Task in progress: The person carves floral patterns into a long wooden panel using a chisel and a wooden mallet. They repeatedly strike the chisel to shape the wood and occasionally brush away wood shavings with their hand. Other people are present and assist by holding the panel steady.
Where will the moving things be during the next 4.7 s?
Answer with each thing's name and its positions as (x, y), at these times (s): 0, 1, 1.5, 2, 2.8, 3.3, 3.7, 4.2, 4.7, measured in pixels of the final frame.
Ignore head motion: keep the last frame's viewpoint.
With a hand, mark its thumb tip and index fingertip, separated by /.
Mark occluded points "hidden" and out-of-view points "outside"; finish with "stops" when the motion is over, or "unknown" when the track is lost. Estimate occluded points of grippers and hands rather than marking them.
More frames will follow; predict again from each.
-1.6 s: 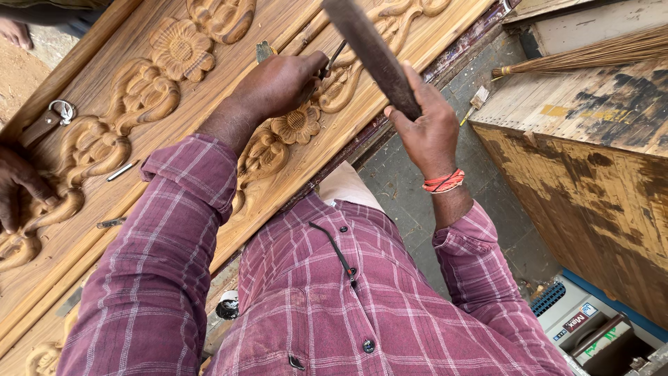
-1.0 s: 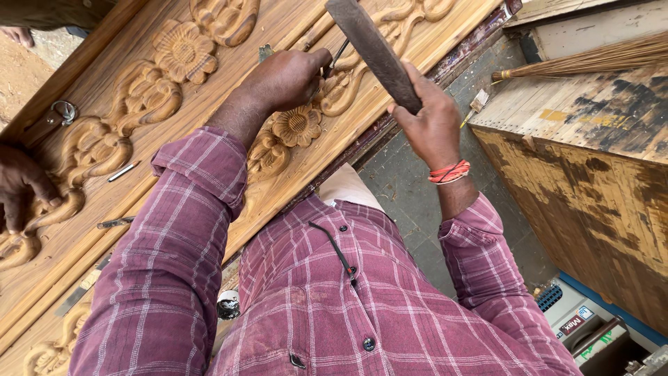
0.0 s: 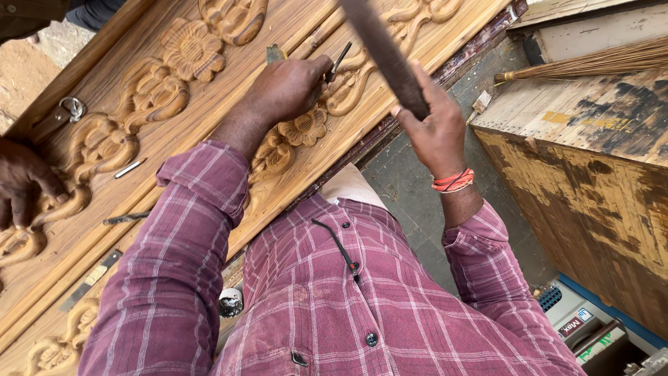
dark flat wooden mallet: (386, 57) (396, 63) (379, 75) (366, 95) (402, 89) (393, 79) (380, 60) (377, 49) (371, 51)
thin metal chisel: (337, 63) (332, 64) (329, 68) (319, 85) (308, 50) (316, 56) (319, 58) stops
left hand: (319, 80)/(322, 75) (321, 84)/(321, 73) (318, 84)/(320, 77) (309, 93)/(315, 87) (309, 78)/(308, 65) (310, 82)/(308, 69) (310, 84)/(309, 72) (310, 80)/(307, 72) (313, 81)/(314, 75)
right hand: (394, 112)/(414, 66) (394, 115)/(419, 68) (389, 123)/(411, 77) (384, 134)/(398, 95) (395, 140)/(422, 102) (388, 131)/(413, 89) (384, 110)/(410, 61) (385, 97)/(404, 47) (389, 99)/(404, 46)

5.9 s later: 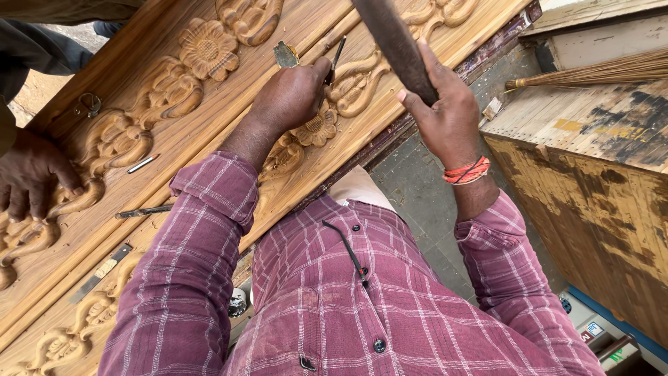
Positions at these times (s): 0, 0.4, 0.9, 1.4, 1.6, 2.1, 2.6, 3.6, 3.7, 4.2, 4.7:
dark flat wooden mallet: (399, 50) (379, 58) (384, 56) (378, 66) (377, 77) (373, 91) (404, 126) (407, 138) (413, 130) (425, 99) (398, 92)
thin metal chisel: (335, 62) (335, 64) (336, 63) (333, 71) (334, 76) (329, 85) (293, 105) (354, 66) (354, 67) (356, 74) (354, 78)
left hand: (325, 87)/(320, 79) (326, 85)/(321, 79) (324, 87)/(321, 82) (321, 90)/(320, 87) (324, 90)/(324, 88) (317, 95)/(318, 92) (297, 111)/(293, 109) (334, 85)/(338, 76) (335, 86)/(337, 77) (335, 90)/(340, 82) (333, 90)/(342, 82)
right hand: (399, 97)/(419, 44) (395, 106)/(409, 54) (396, 106)/(417, 54) (389, 121)/(412, 71) (386, 128)/(410, 78) (392, 137)/(406, 93) (389, 158)/(409, 122) (395, 168)/(411, 134) (399, 164)/(415, 133) (406, 144)/(426, 121) (406, 142)/(425, 96)

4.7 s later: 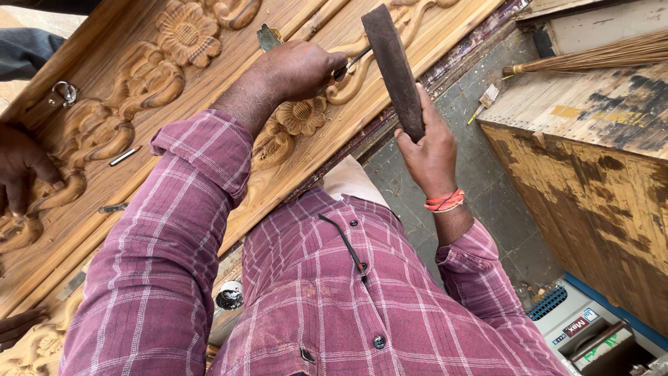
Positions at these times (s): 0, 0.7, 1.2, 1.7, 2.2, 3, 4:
dark flat wooden mallet: (397, 77) (406, 76) (393, 75) (392, 75) (402, 70) (374, 82) (416, 85)
thin metal chisel: (351, 63) (350, 64) (348, 62) (349, 61) (344, 62) (335, 71) (264, 166)
left hand: (329, 76)/(339, 67) (330, 75)/(335, 67) (327, 71)/(337, 63) (333, 74)/(333, 67) (327, 77)/(333, 74) (316, 80)/(330, 75) (270, 177)/(266, 172)

